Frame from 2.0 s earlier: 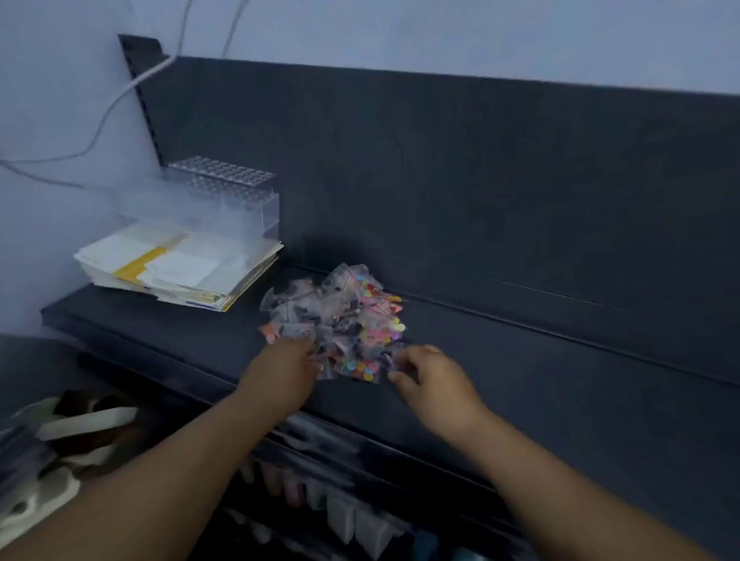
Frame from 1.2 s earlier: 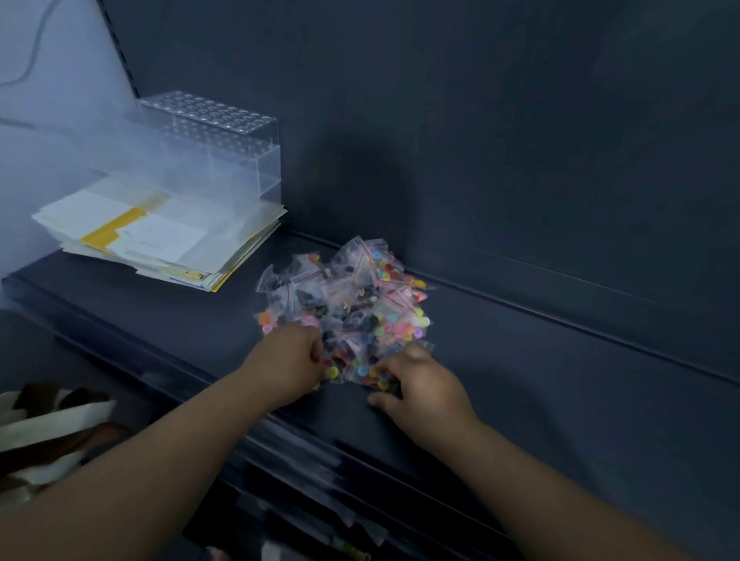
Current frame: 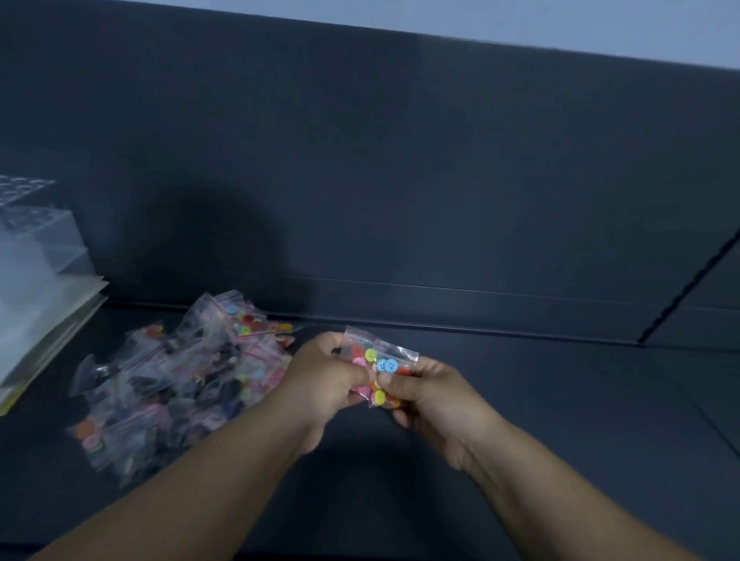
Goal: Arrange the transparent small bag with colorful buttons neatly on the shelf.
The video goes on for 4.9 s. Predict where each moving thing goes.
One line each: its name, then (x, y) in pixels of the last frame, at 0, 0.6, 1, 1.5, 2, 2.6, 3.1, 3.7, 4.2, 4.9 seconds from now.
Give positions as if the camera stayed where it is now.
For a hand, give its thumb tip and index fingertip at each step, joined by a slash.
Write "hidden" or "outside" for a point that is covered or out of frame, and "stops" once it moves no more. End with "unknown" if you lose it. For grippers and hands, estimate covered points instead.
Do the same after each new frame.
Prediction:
clear bag of pink, red and green buttons: (361, 356) (399, 357) (407, 353) (403, 346) (395, 347) stops
clear bag of orange, yellow and blue buttons: (390, 376) (443, 356) (444, 352) stops
clear bag of blue, yellow and green buttons: hidden hidden hidden hidden hidden hidden (275, 381) (290, 367) (316, 358) (377, 356)
left hand: (376, 375)/(367, 346) (403, 347)/(404, 340) (415, 376)/(417, 359) (440, 385)/(415, 342) (416, 371)/(388, 318) (251, 383)/(238, 335) (254, 372)/(260, 343) (263, 354)/(262, 358) (303, 333)/(313, 330) (371, 329)/(365, 335)
right hand: (373, 377)/(371, 367) (445, 348)/(452, 332) (447, 376)/(435, 345) (454, 386)/(432, 343) (420, 367)/(414, 327) (288, 372)/(297, 346) (275, 370)/(271, 357) (301, 346)/(299, 342) (328, 342)/(333, 347) (398, 344)/(403, 344)

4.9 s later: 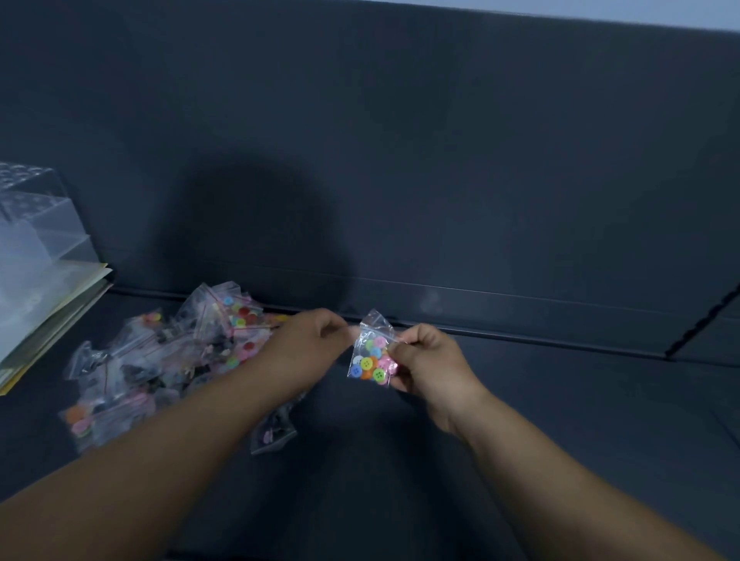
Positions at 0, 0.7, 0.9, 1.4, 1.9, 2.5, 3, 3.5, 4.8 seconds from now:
clear bag of blue, yellow and green buttons: (369, 356) (441, 364) (475, 366) (487, 357) (484, 351) (478, 358) stops
clear bag of pink buttons with one blue: (384, 350) (511, 370) (516, 370) (536, 359) (531, 360) (526, 362) stops
left hand: (359, 329)/(353, 335) (451, 362)/(448, 352) (489, 362)/(481, 343) (510, 388)/(501, 358) (540, 409)/(504, 354) (518, 398)/(499, 342) (344, 362)/(319, 317) (236, 344)/(245, 335) (245, 336)/(258, 331)
right hand: (389, 345)/(394, 346) (516, 373)/(534, 359) (546, 386)/(518, 373) (543, 392)/(524, 357) (533, 393)/(514, 358) (519, 386)/(503, 346) (361, 378)/(355, 347) (298, 352)/(316, 320) (322, 327)/(311, 324)

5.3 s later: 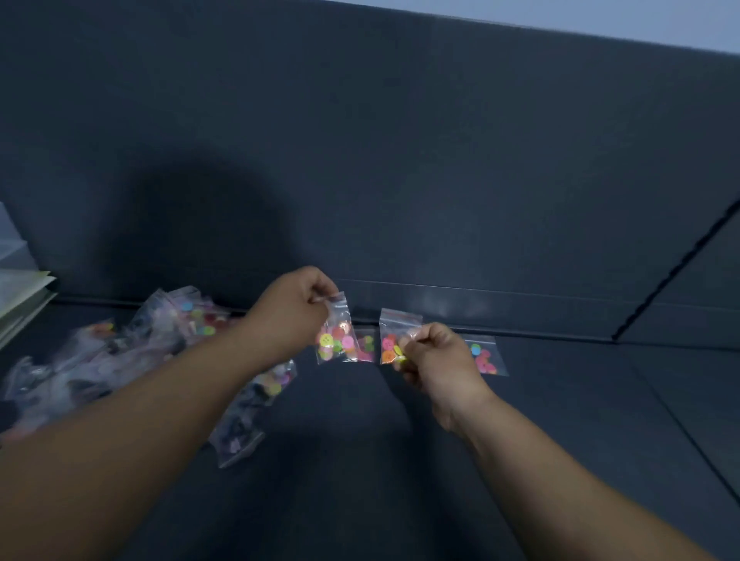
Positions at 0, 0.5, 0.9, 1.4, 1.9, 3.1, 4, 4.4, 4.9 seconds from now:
clear bag of pink, orange and lime buttons: (335, 331) (500, 382) (536, 392) (535, 367) (524, 358) stops
clear bag of orange, pink and yellow buttons: (398, 340) (556, 379) (577, 382) (574, 369) (559, 361) stops
clear bag of yellow, purple and orange buttons: hidden hidden hidden hidden hidden hidden (218, 407) (214, 406) (203, 390)
clear bag of red, orange and pink buttons: hidden hidden hidden hidden hidden hidden (211, 336) (191, 322) (181, 322)
left hand: (321, 306)/(335, 301) (507, 358)/(524, 354) (545, 365)/(546, 340) (575, 407)/(560, 361) (560, 400)/(543, 351) (318, 374)/(299, 323) (221, 371)/(217, 356) (200, 330)/(177, 327) (185, 326)/(172, 320)
right hand: (402, 341)/(409, 341) (564, 376)/(575, 374) (606, 380)/(603, 352) (577, 404)/(566, 360) (567, 396)/(555, 354) (349, 375)/(337, 334) (245, 361)/(252, 350) (207, 376)/(210, 358) (197, 389)/(212, 388)

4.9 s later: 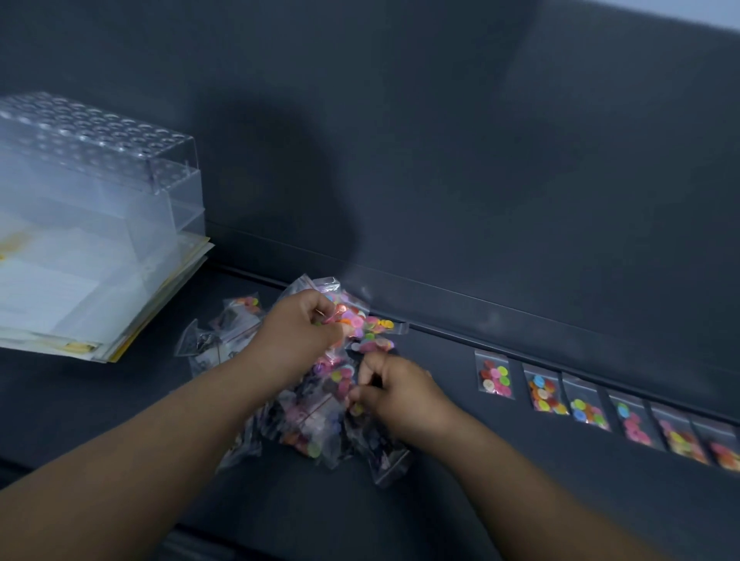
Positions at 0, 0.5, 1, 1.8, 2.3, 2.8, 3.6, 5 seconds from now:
clear bag of yellow, purple and orange buttons: (348, 391) (390, 383) (501, 385) outside outside outside outside outside
clear bag of red, orange and pink buttons: (346, 320) (362, 326) (461, 360) (725, 479) outside outside (733, 495) (582, 453)
left hand: (348, 325)/(339, 318) (366, 322)/(357, 316) (456, 360)/(463, 352) outside/(733, 461) outside outside (719, 482)/(736, 473) (532, 426)/(544, 423)
right hand: (348, 390)/(367, 395) (379, 367)/(382, 347) (509, 382)/(526, 374) outside outside outside outside (576, 452)/(595, 458)

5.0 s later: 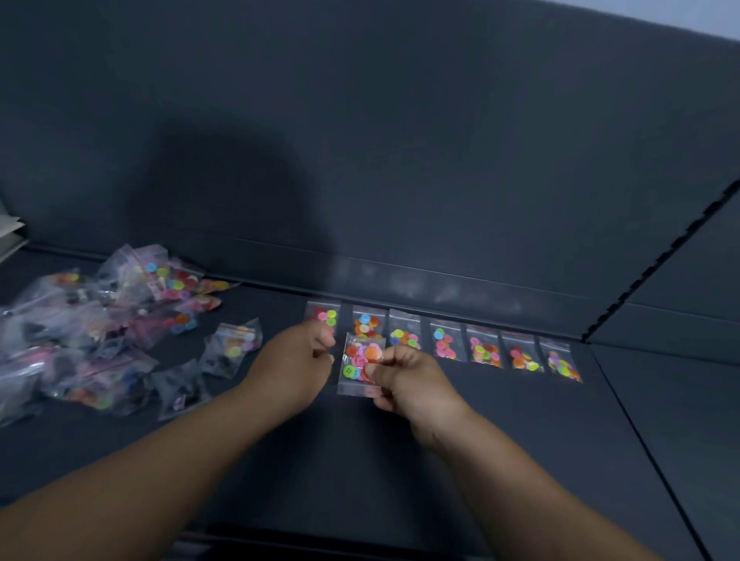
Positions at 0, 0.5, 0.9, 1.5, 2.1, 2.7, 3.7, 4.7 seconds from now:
clear bag of red, orange and pink buttons: (362, 365) (302, 369) (294, 371) (293, 361) hidden hidden (304, 369) (325, 368)
clear bag of yellow, red, blue and green buttons: (232, 346) (236, 342) (239, 340) (223, 345) (209, 323) (194, 301) (350, 330) (366, 375)
left hand: (328, 351)/(334, 346) (255, 341)/(266, 321) (238, 339)/(244, 327) (239, 334)/(232, 332) (207, 322)/(223, 298) (200, 296)/(193, 296) (344, 305)/(344, 308) (328, 406)/(328, 357)
right hand: (363, 366)/(370, 367) (312, 365)/(314, 360) (317, 352)/(318, 337) (295, 370)/(295, 359) (245, 330)/(255, 317) (208, 287)/(211, 280) (344, 351)/(349, 339) (370, 417)/(361, 367)

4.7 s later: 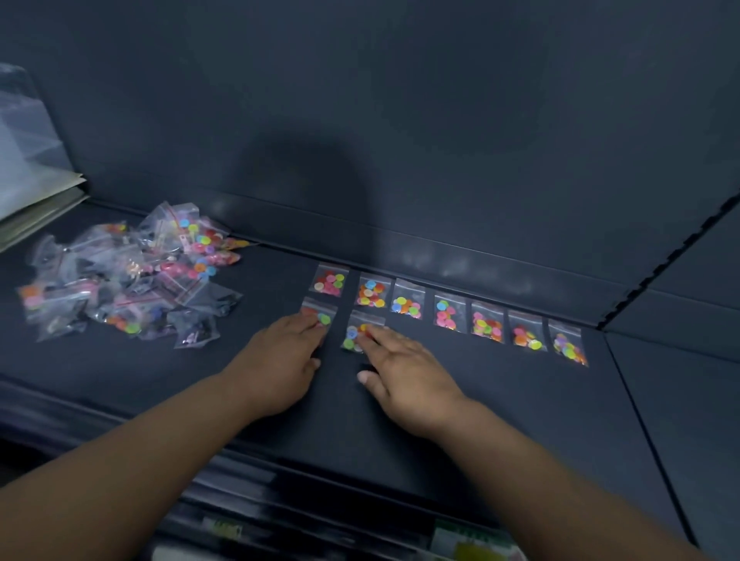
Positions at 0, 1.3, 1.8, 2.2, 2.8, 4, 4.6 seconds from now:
clear bag of red, pink and purple buttons: hidden (202, 236) (210, 242) (207, 208) (371, 306) (404, 339) (395, 343)
clear bag of yellow, orange and pink buttons: (232, 244) (227, 240) (221, 233) (224, 214) (420, 331) (439, 355) (427, 342)
left hand: (322, 355)/(328, 313) (188, 235)/(196, 223) (201, 228)/(206, 229) (205, 213)/(207, 195) (368, 294)/(380, 281) (407, 365)/(423, 329) (381, 332)/(389, 287)
right hand: (358, 368)/(357, 324) (233, 237)/(257, 244) (238, 251)/(230, 245) (242, 227)/(235, 221) (428, 317)/(426, 316) (446, 375)/(437, 359) (411, 332)/(408, 309)

